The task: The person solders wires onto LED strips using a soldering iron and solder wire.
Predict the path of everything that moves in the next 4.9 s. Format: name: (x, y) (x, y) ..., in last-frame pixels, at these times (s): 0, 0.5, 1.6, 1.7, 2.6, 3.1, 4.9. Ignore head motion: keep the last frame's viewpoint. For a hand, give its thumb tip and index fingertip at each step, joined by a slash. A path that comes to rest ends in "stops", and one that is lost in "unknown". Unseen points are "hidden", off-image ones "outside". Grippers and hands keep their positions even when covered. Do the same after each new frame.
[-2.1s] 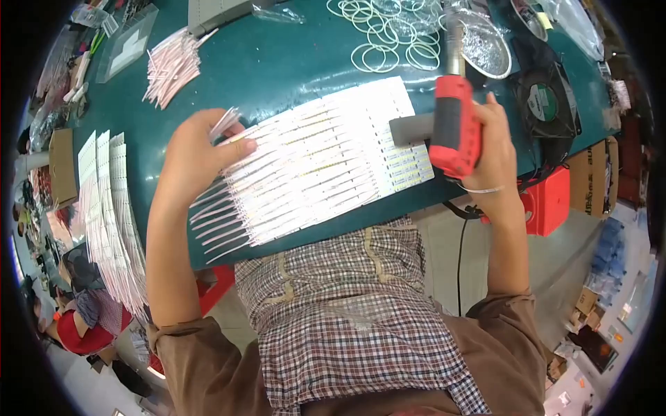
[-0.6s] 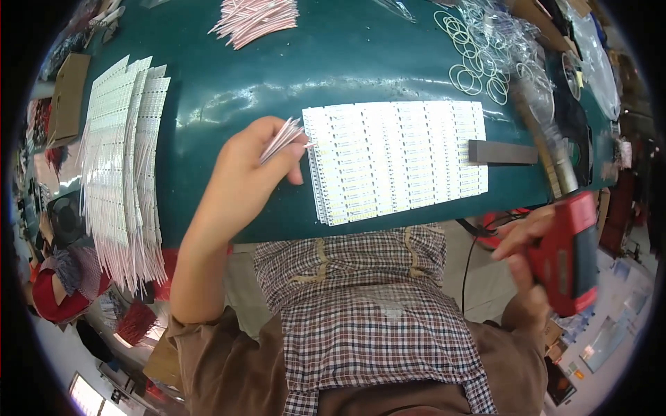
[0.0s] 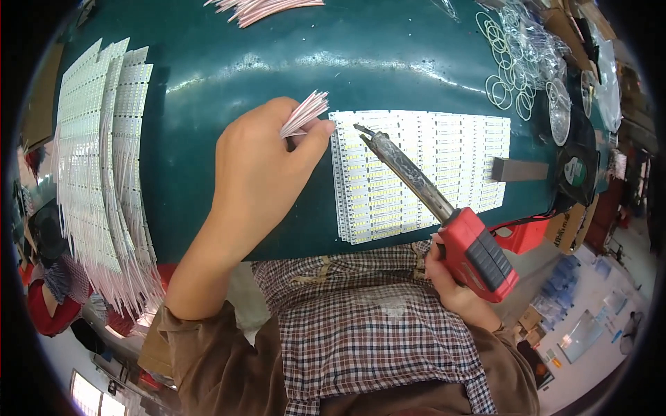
red soldering gun: (458, 229) (452, 222) (458, 223) (460, 224) (462, 235) (453, 229) (468, 237)
bunch of pink and white wires: (303, 115) (311, 113) (313, 108) (313, 107) (308, 127) (312, 125) (269, 109)
left hand: (323, 125)/(299, 136) (322, 124)/(300, 136) (324, 125)/(300, 135) (324, 125)/(300, 135) (319, 135)/(309, 131) (324, 141)/(310, 141) (287, 110)/(283, 114)

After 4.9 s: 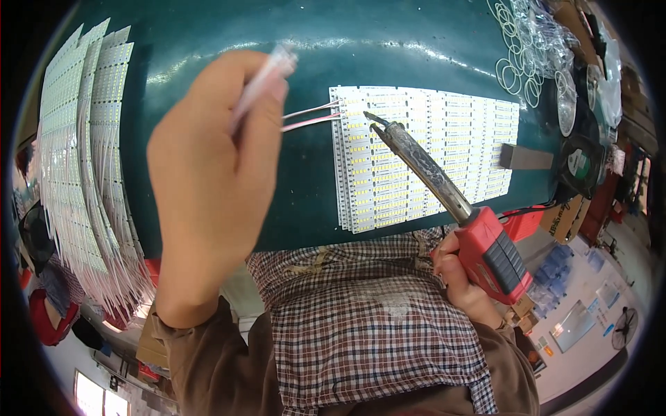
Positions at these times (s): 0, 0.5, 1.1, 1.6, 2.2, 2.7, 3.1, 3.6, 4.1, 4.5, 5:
red soldering gun: (473, 226) (465, 225) (465, 225) (457, 222) (461, 226) (471, 227) (470, 226) (469, 232) (461, 227) (461, 230) (456, 231)
bunch of pink and white wires: (260, 85) (312, 126) (308, 115) (310, 113) (308, 110) (310, 106) (294, 91) (310, 130) (312, 127) stops
left hand: (280, 86)/(277, 90) (324, 132)/(306, 138) (323, 126)/(303, 132) (320, 127)/(304, 132) (323, 127)/(306, 128) (324, 127)/(307, 127) (298, 102)/(300, 110) (319, 144)/(304, 143) (321, 138)/(304, 144) stops

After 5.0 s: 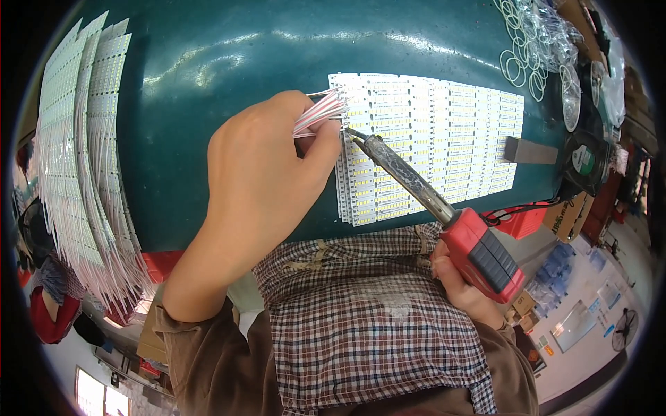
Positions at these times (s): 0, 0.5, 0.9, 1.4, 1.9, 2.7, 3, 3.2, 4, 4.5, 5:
red soldering gun: (461, 226) (470, 231) (473, 233) (471, 235) (462, 232) (463, 234) (458, 235) (469, 239) (472, 242) (462, 240) (458, 236)
bunch of pink and white wires: (317, 113) (318, 108) (254, 83) (317, 125) (319, 128) (319, 123) (319, 123) (321, 122) (309, 131) stops
left hand: (326, 127)/(307, 133) (327, 123)/(309, 129) (279, 86)/(281, 82) (326, 138)/(305, 143) (330, 140)/(311, 143) (328, 141)/(314, 139) (326, 141)/(308, 144) (329, 141)/(310, 143) (322, 143)/(310, 145) (328, 149)/(316, 146) (323, 152)/(318, 145)

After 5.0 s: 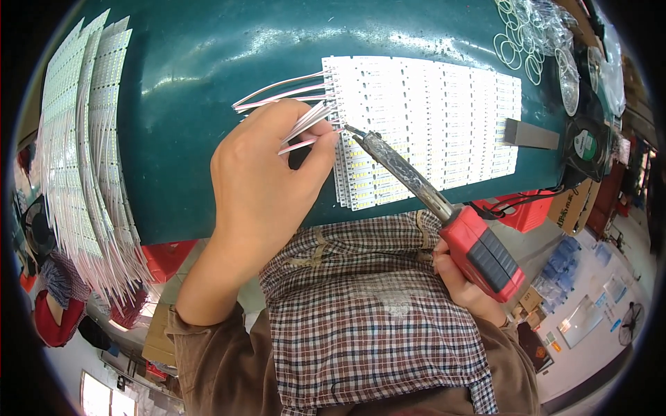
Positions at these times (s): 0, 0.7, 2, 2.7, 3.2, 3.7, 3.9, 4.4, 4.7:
red soldering gun: (461, 224) (462, 226) (474, 234) (456, 223) (462, 227) (456, 226) (468, 229) (469, 233) (466, 237)
bunch of pink and white wires: (306, 121) (309, 122) (309, 138) (311, 126) (311, 126) (312, 127) (315, 127) (256, 107) (310, 147)
left hand: (319, 138)/(313, 131) (321, 136)/(312, 126) (315, 136)/(302, 138) (331, 140)/(308, 140) (326, 139)/(307, 144) (326, 144)/(309, 150) (327, 143)/(309, 149) (270, 108)/(277, 100) (327, 153)/(308, 160)

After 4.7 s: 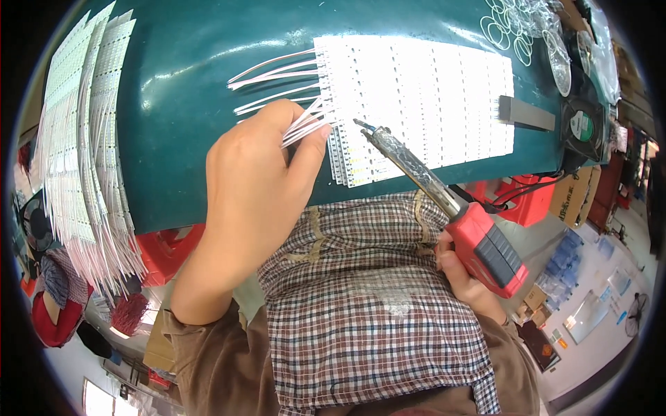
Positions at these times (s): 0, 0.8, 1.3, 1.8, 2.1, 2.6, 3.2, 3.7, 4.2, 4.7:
red soldering gun: (467, 220) (464, 219) (454, 217) (469, 218) (474, 221) (463, 220) (464, 222) (457, 224) (469, 224) (472, 229)
bunch of pink and white wires: (303, 125) (313, 120) (312, 118) (314, 115) (263, 73) (310, 128) (312, 128) (312, 130) (311, 129) (305, 133)
left hand: (320, 130)/(301, 138) (325, 125)/(303, 134) (324, 129)/(307, 137) (326, 128)/(304, 143) (278, 85)/(275, 89) (326, 136)/(311, 137) (325, 135)/(309, 136) (324, 140)/(309, 146) (326, 137)/(313, 137) (310, 135)/(297, 136)

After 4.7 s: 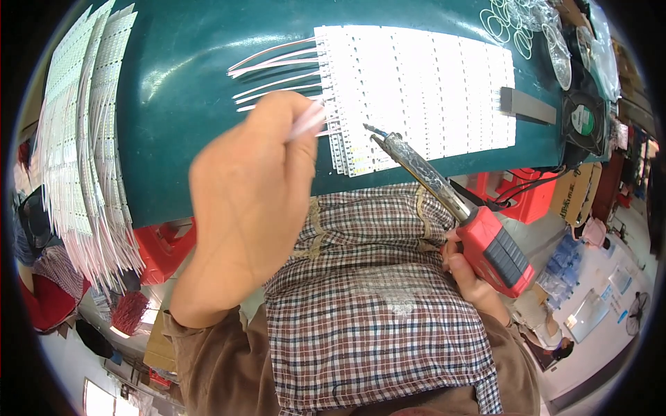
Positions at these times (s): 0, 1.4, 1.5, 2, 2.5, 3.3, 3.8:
red soldering gun: (476, 223) (458, 222) (458, 222) (470, 222) (467, 229) (462, 227) (457, 226)
bunch of pink and white wires: (306, 122) (317, 126) (317, 126) (311, 110) (318, 149) (319, 143) (316, 140)
left hand: (311, 123)/(298, 124) (326, 140)/(309, 148) (327, 140)/(308, 147) (307, 119)/(301, 130) (333, 150)/(312, 159) (331, 148)/(311, 157) (333, 151)/(315, 154)

